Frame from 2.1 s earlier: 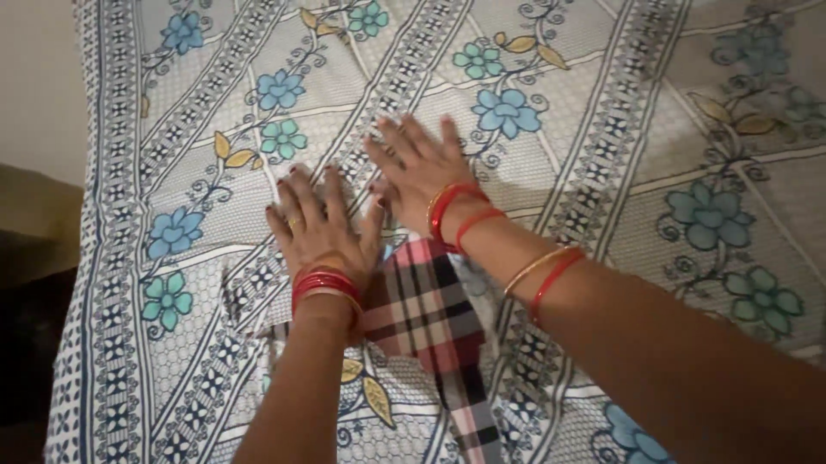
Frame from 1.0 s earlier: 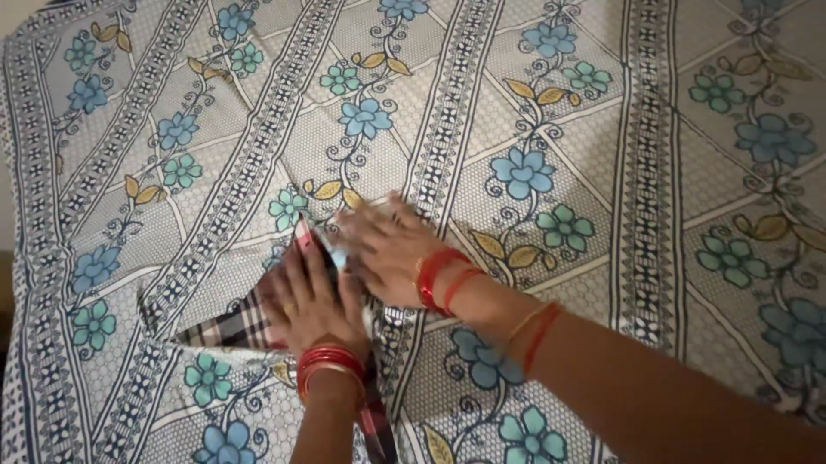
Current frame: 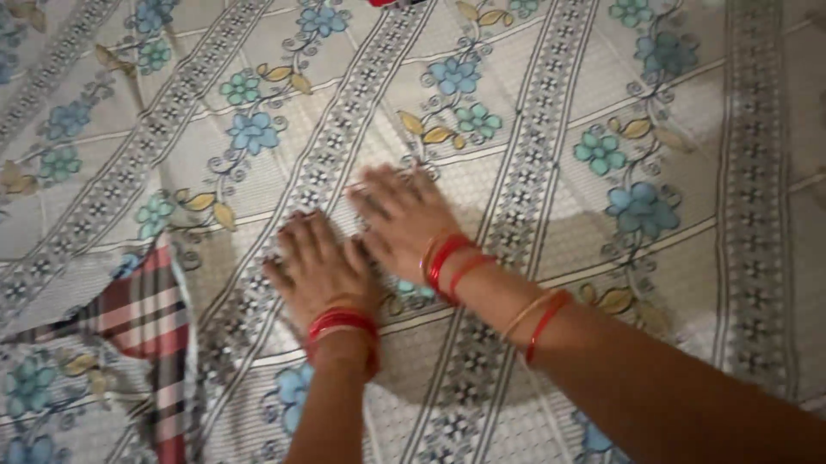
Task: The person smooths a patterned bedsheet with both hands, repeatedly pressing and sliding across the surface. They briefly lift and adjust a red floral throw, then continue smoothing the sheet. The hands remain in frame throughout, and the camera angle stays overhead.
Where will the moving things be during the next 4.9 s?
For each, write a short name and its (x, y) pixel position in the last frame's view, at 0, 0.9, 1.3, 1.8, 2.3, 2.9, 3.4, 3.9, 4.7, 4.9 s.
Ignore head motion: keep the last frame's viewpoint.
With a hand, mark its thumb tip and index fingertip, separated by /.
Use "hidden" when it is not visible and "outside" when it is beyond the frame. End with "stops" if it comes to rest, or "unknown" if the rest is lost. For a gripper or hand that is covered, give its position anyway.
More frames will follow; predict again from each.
left hand: (356, 240)/(313, 213) (307, 256)/(244, 247) (389, 285)/(332, 240) (370, 255)/(309, 226) (333, 241)/(285, 215) (341, 261)/(299, 235) (346, 276)/(306, 245) (350, 224)/(324, 182) (387, 223)/(359, 174) (386, 225)/(355, 180)
right hand: (364, 235)/(354, 190) (406, 216)/(402, 165) (394, 227)/(383, 184) (363, 238)/(338, 195) (376, 235)/(350, 196) (352, 227)/(342, 179) (365, 285)/(337, 246) (371, 222)/(363, 174) (427, 174)/(421, 129) (399, 216)/(381, 170)

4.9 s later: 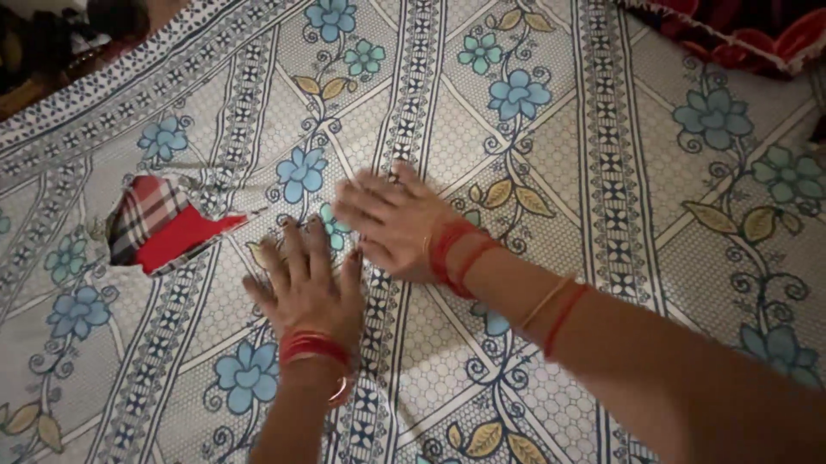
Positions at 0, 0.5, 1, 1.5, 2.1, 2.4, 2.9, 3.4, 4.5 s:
left hand: (351, 258)/(313, 219) (332, 247)/(307, 205) (316, 251)/(281, 214) (317, 232)/(271, 204) (383, 224)/(352, 186) (391, 217)/(352, 182) (384, 217)/(353, 186) (361, 213)/(331, 177) (371, 274)/(335, 241)
right hand: (360, 248)/(336, 205) (354, 242)/(323, 208) (340, 224)/(320, 187) (349, 225)/(336, 176) (414, 218)/(393, 175) (422, 224)/(398, 177) (397, 241)/(373, 184) (419, 206)/(417, 155) (426, 245)/(414, 194)

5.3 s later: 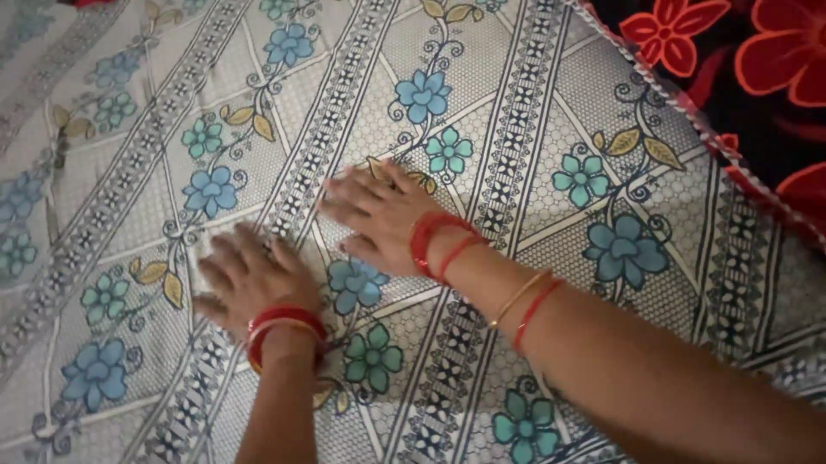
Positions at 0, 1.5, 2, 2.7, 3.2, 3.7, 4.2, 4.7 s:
left hand: (283, 243)/(243, 223) (524, 131)/(504, 85) (544, 128)/(520, 92) (595, 98)/(555, 70) (623, 109)/(580, 83) (693, 67)/(666, 21) (743, 100)/(722, 31) (673, 50)/(606, 31)
right hand: (345, 243)/(320, 202) (566, 135)/(545, 91) (584, 126)/(551, 85) (613, 72)/(586, 30) (645, 71)/(645, 18) (704, 51)/(691, 1) (733, 74)/(717, 20) (679, 34)/outside

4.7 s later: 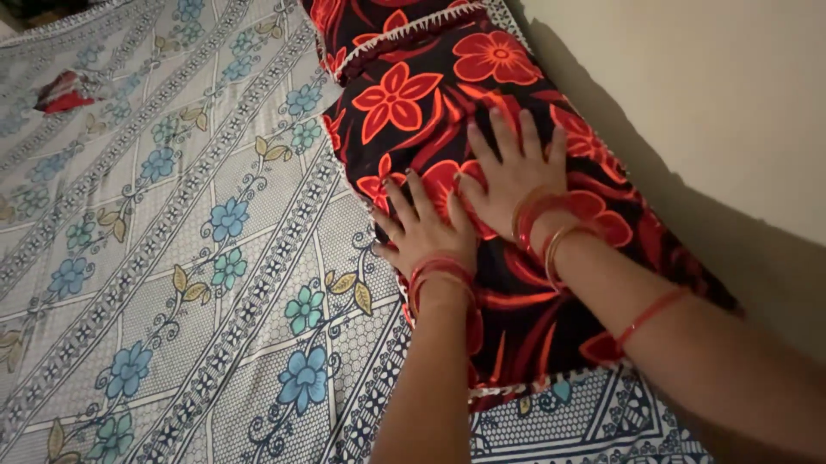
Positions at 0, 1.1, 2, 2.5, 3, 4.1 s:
black pillow with red flowers: (497, 193) (497, 193) (497, 193) (497, 193) (546, 219) (495, 267)
left hand: (457, 194)/(409, 170) (503, 262)/(488, 184) (509, 196)/(488, 145) (497, 209)/(481, 157) (492, 202)/(430, 172) (415, 288)/(381, 275)
right hand: (464, 179)/(476, 122) (479, 180)/(473, 133) (531, 198)/(547, 142) (497, 389)/(466, 331) (542, 171)/(588, 116) (535, 281)/(533, 222)

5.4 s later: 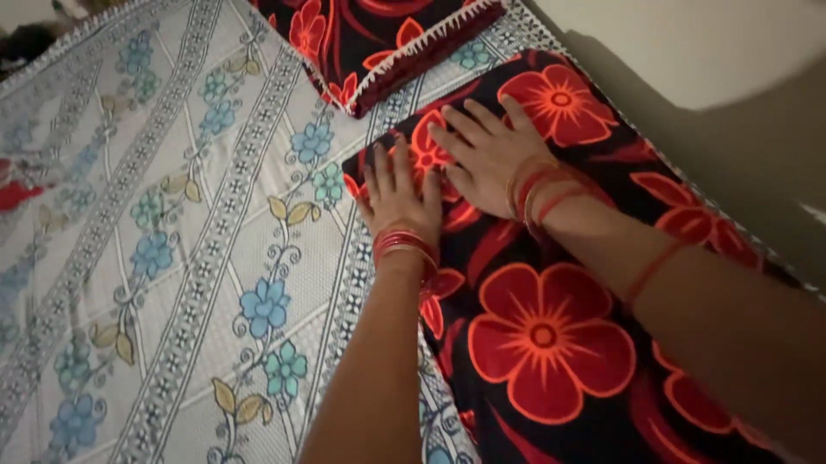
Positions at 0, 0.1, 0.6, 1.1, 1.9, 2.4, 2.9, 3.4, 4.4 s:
left hand: (434, 173)/(400, 134) (424, 168)/(385, 138) (414, 172)/(389, 129) (411, 120)/(400, 114) (451, 159)/(416, 116) (521, 260)/(455, 207) (631, 446)/(574, 328) (533, 389)/(506, 314) outside/(176, 434)
right hand: (451, 169)/(436, 122) (448, 167)/(433, 121) (425, 162)/(411, 117) (422, 114)/(437, 92) (468, 139)/(465, 89) (507, 206)/(538, 144) (586, 318)/(622, 240) (546, 335)/(549, 264) (294, 420)/(290, 355)

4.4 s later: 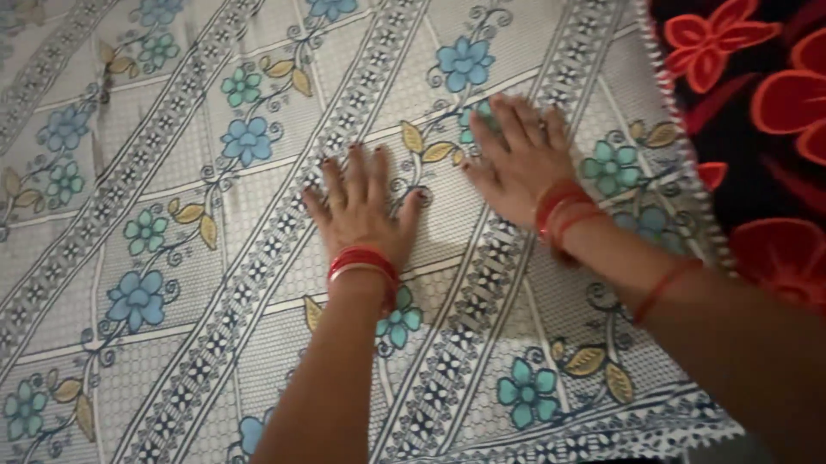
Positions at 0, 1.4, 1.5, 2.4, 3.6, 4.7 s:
left hand: (415, 195)/(375, 147) (285, 241)/(246, 197) (271, 239)/(234, 195) (331, 204)/(274, 162) (343, 193)/(292, 137) (347, 232)/(304, 189)
right hand: (469, 168)/(479, 111) (328, 245)/(296, 212) (320, 211)/(302, 165) (379, 212)/(352, 165) (403, 177)/(402, 115) (371, 254)/(340, 203)

